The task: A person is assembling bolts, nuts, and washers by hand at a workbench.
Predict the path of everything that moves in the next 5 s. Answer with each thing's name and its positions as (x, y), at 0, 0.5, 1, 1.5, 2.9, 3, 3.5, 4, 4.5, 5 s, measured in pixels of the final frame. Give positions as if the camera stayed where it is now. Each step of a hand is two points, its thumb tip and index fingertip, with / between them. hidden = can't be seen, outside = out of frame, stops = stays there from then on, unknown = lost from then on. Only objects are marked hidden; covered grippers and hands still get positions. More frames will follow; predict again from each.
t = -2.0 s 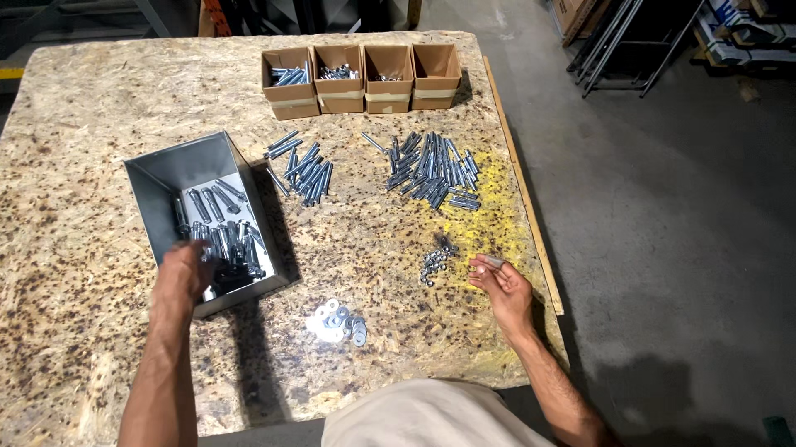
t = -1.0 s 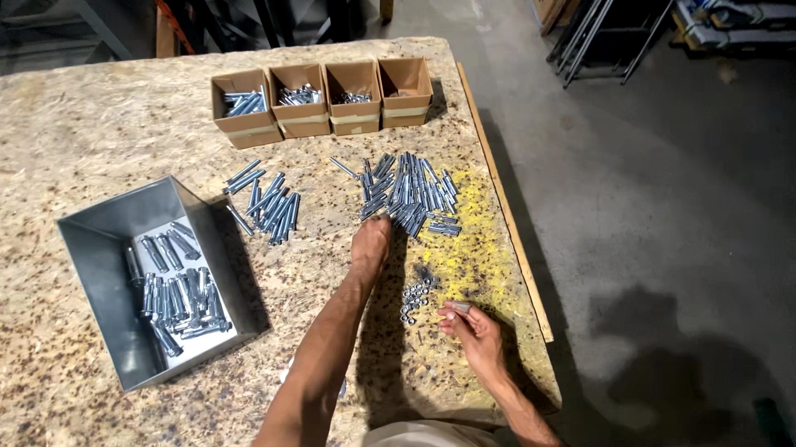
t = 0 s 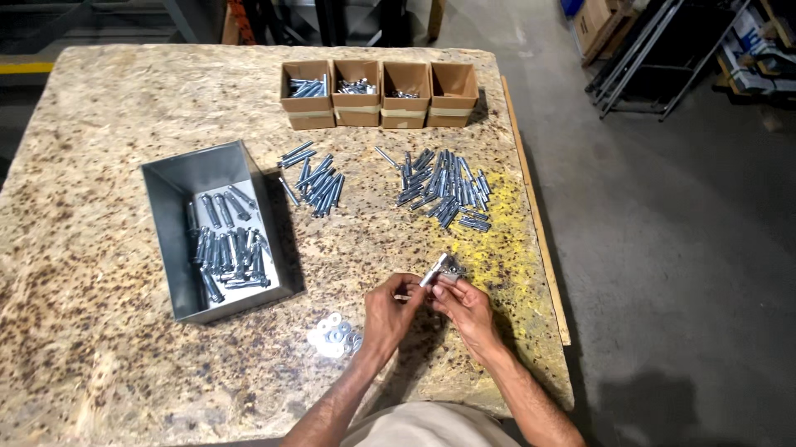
metal anchor sleeve: (434, 269) (442, 276) (455, 271) (466, 268) (444, 283) (443, 284) (403, 281) (338, 285) (373, 287) (403, 287)
long steel bolt: hidden hidden hidden (316, 188) (439, 287) (438, 288) (402, 283) (340, 284) (376, 286) (405, 286)
flat steel washer: hidden hidden hidden hidden hidden hidden hidden (360, 349) (418, 272) (424, 278)
left hand: (424, 288)/(417, 286) (432, 294)/(426, 287) (360, 241)/(368, 232) (318, 202)/(322, 199) (422, 305)/(415, 284) (421, 307)/(413, 281) (389, 303)/(388, 288) (326, 301)/(321, 289) (360, 302)/(355, 290) (388, 302)/(384, 289)
right hand: (435, 289)/(435, 273) (439, 286)/(440, 272) (451, 284)/(452, 265) (460, 278)/(463, 261) (448, 287)/(449, 275) (439, 290)/(441, 278) (427, 304)/(429, 286) (360, 355)/(361, 339) (416, 283)/(419, 274) (427, 285)/(427, 277)

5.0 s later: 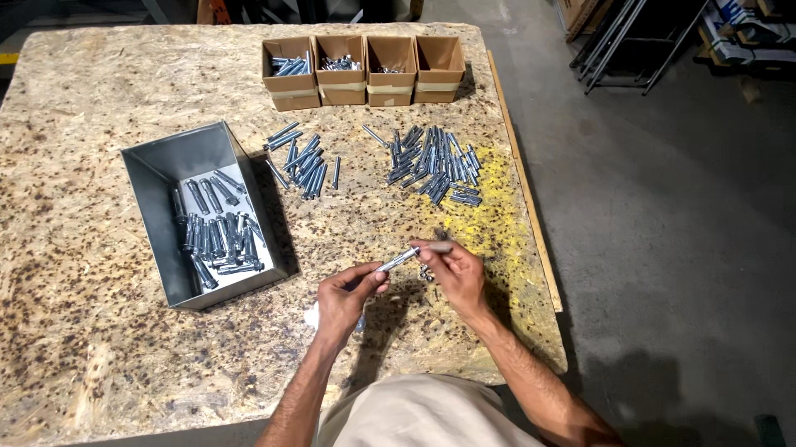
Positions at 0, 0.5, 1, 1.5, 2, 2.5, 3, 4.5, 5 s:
metal anchor sleeve: (397, 261) (396, 260) (390, 260) (392, 260) (403, 262) (405, 266) (407, 265) (409, 264) (413, 260)
long steel bolt: (398, 260) (399, 258) (392, 259) (395, 259) (406, 261) (408, 265) (409, 265) (411, 264) (416, 260)
flat steel washer: (417, 251) (415, 249) (407, 250) (410, 250) (424, 255) (424, 259) (428, 260) (430, 259) (435, 255)
small hex nut: hidden hidden (451, 249) (455, 242) (430, 253) (431, 258) (433, 258) (435, 257) (439, 253)
left hand: (383, 276)/(377, 264) (382, 273)/(378, 261) (375, 274)/(371, 261) (377, 273)/(373, 260) (388, 275)/(383, 262) (390, 277)/(386, 262) (393, 276)/(389, 263) (395, 273)/(392, 259) (397, 274)/(396, 263)
right hand: (420, 257)/(419, 250) (458, 238)/(457, 223) (451, 256)/(452, 245) (452, 251)/(455, 237) (433, 262)/(431, 243) (438, 264)/(429, 249) (434, 252)/(441, 266) (439, 260)/(437, 248) (441, 260)/(441, 251)

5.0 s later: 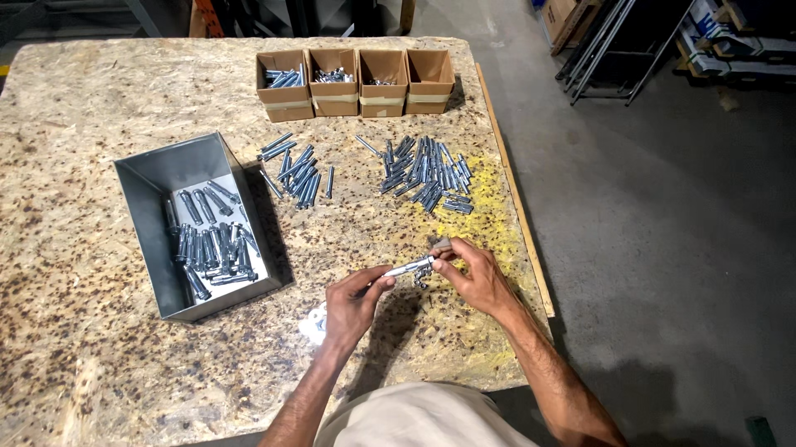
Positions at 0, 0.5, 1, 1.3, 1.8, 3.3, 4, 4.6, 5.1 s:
metal anchor sleeve: (407, 267) (383, 267) (180, 227) hidden hidden hidden hidden hidden hidden
long steel bolt: (409, 267) (385, 267) (182, 225) hidden hidden hidden hidden hidden hidden
flat steel washer: (428, 262) (401, 263) (190, 220) hidden hidden hidden hidden hidden hidden
small hex nut: (432, 260) (405, 263) (193, 219) hidden hidden hidden hidden hidden hidden
metal anchor sleeve: hidden hidden hidden hidden hidden hidden (385, 196) (411, 278) (422, 293)
left hand: (391, 281)/(390, 271) (368, 278)/(365, 269) (184, 231)/(182, 232) (186, 257)/(190, 257) (219, 236)/(223, 230) (330, 242)/(337, 234) (362, 209)/(371, 213) (401, 292)/(399, 294) (414, 301)/(411, 304)
right hand: (434, 266)/(434, 258) (432, 268)/(429, 243) (457, 266)/(456, 247) (471, 265)/(472, 251) (472, 260)/(456, 268) (449, 283)/(440, 276) (444, 279)/(437, 272) (414, 282)/(415, 256) (432, 283)/(427, 275)

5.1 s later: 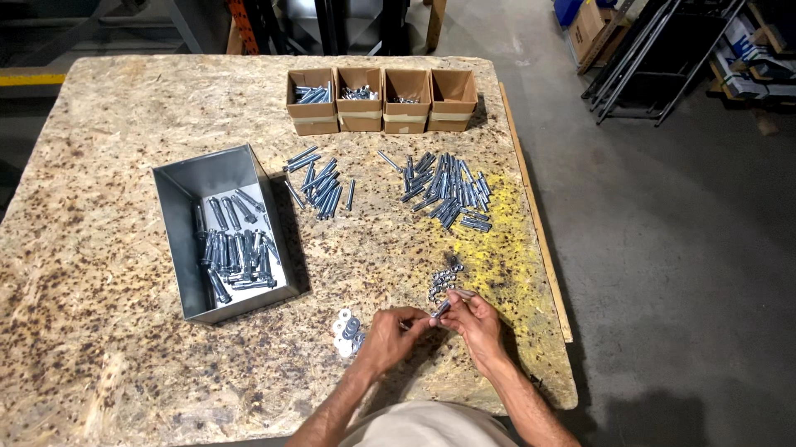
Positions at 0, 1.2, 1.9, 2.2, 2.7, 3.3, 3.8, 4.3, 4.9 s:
metal anchor sleeve: (440, 310) (462, 276) (452, 280) (445, 289) (439, 287) (442, 288) (445, 282) (453, 292) (429, 304)
long steel bolt: (351, 195) (372, 195) (415, 302) (427, 298) (436, 290) (440, 290) (443, 284) (451, 293) (428, 307)
flat steel washer: hidden hidden hidden hidden hidden hidden hidden (334, 307) (394, 286)
left hand: (431, 318)/(428, 321) (360, 206)/(367, 201) (409, 311)/(418, 301) (415, 310)/(422, 299) (421, 306)/(415, 293) (426, 304)/(423, 301) (422, 304)/(418, 307) (330, 318)/(339, 315) (389, 294)/(396, 288)
right hand: (450, 301)/(446, 293) (461, 274)/(463, 265) (463, 274)/(467, 255) (450, 286)/(454, 262) (444, 286)/(460, 259) (441, 288)/(449, 266) (434, 293)/(441, 269) (447, 303)/(448, 282) (426, 321)/(421, 299)

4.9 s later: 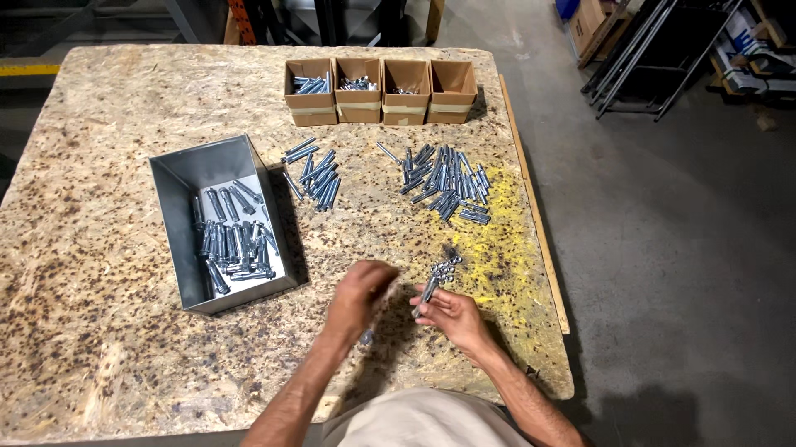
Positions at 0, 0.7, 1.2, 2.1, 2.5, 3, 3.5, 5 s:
metal anchor sleeve: (428, 293) (439, 290) (476, 281) (435, 293) (428, 294) (428, 292) (427, 289) (433, 267)
long steel bolt: (427, 296) (439, 290) (476, 281) (435, 293) (428, 294) (428, 292) (427, 289) (433, 267)
flat steel washer: (393, 276) (442, 282) (482, 272) (437, 282) (429, 283) hidden hidden (439, 257)
small hex nut: hidden hidden (433, 262) (438, 277) (430, 278) (425, 277) (426, 275) (441, 254)
left hand: (388, 283)/(395, 277) (402, 283)/(419, 279) (420, 281)/(432, 273) (437, 280)/(437, 275) (430, 280)/(430, 281) (428, 277)/(422, 279) (429, 275)/(422, 268) (422, 298)/(417, 275)
right hand: (424, 309)/(420, 288) (440, 309)/(431, 297) (471, 291)/(470, 276) (437, 304)/(434, 290) (432, 304)/(427, 288) (432, 304)/(425, 293) (432, 300)/(425, 291) (422, 284)/(428, 268)

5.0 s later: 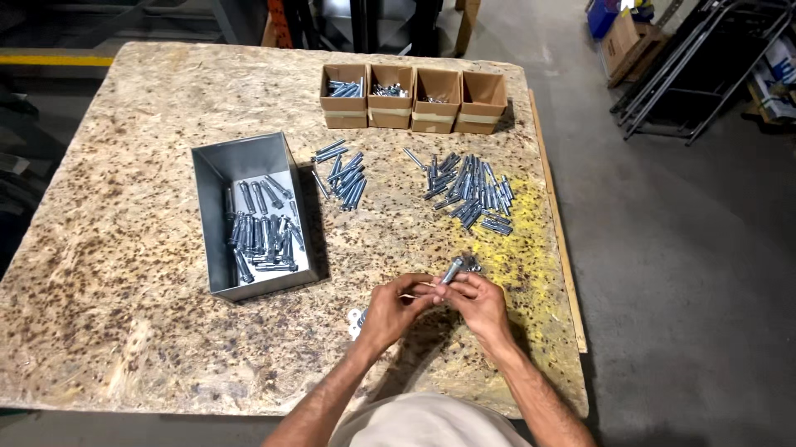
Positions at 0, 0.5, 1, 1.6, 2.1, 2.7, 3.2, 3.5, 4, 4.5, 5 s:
metal anchor sleeve: (451, 273) (241, 180) (260, 212) hidden hidden hidden hidden hidden hidden hidden hidden
long steel bolt: (451, 273) (241, 180) (260, 212) hidden hidden hidden hidden hidden hidden hidden hidden
flat steel washer: (458, 263) (242, 166) (267, 201) hidden hidden hidden hidden hidden hidden hidden hidden
small hex nut: (460, 261) (242, 162) (268, 199) hidden hidden hidden hidden hidden hidden hidden hidden
long steel bolt: hidden hidden hidden hidden hidden hidden hidden (336, 185) (348, 186) (431, 314) (441, 303)
left hand: (438, 302)/(435, 279) (250, 194)/(243, 191) (260, 221)/(252, 215) (284, 232)/(286, 223) (330, 260)/(333, 248) (347, 240)/(348, 229) (335, 194)/(335, 194) (334, 193)/(336, 196) (338, 191)/(355, 197) (397, 314)/(406, 308) (399, 285)/(398, 272)
right hand: (440, 288)/(446, 274) (460, 288)/(460, 275) (499, 281)/(477, 284) (494, 280)/(471, 289) (464, 288)/(459, 275) (506, 279)/(490, 276) (490, 290)/(486, 278) (492, 288)/(488, 276) (479, 293)/(475, 280) (441, 326)/(438, 315) (447, 322)/(443, 311)

